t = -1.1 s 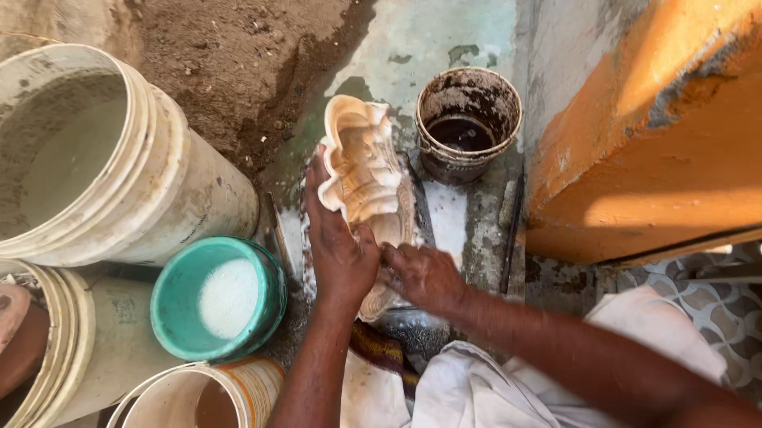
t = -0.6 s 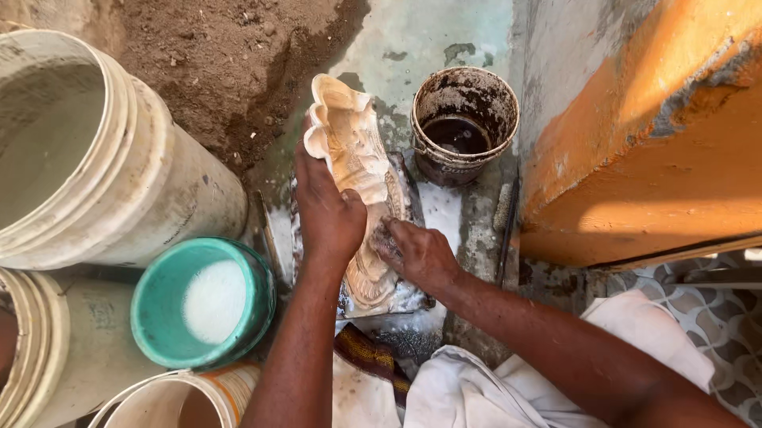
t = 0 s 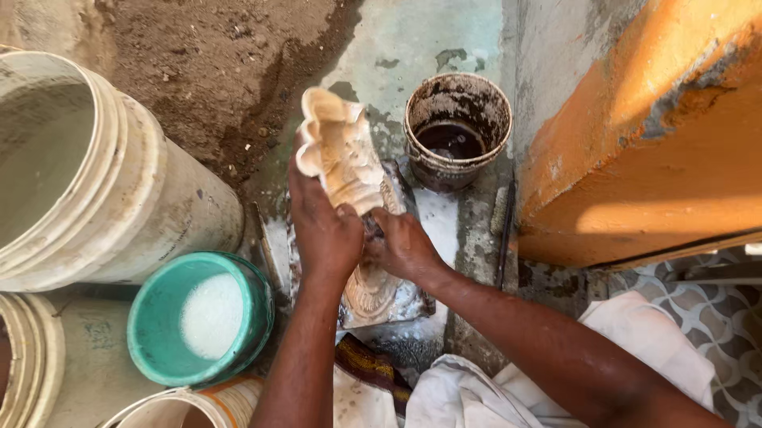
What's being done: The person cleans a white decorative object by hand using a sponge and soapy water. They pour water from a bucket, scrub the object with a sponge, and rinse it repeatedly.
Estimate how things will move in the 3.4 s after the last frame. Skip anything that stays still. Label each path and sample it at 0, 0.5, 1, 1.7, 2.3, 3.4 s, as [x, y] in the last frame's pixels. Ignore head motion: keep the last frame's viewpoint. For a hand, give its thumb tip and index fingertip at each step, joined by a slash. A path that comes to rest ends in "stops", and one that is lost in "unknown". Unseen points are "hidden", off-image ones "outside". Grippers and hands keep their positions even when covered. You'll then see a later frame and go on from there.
white fluted clam shell: [354, 190] [357, 193] [377, 185] [378, 181] [370, 180] [343, 209]
small dark scrubbing sponge: [371, 228] [371, 232] [385, 254] hidden hidden [360, 243]
left hand: [335, 205]/[302, 146] [337, 201]/[299, 152] [364, 180]/[339, 106] [358, 195]/[346, 114] [344, 193]/[322, 128] [337, 243]/[239, 179]
right hand: [364, 251]/[365, 226] [372, 250]/[367, 231] [375, 247]/[378, 223] [370, 241]/[374, 217] [367, 233]/[364, 221] [358, 266]/[363, 231]

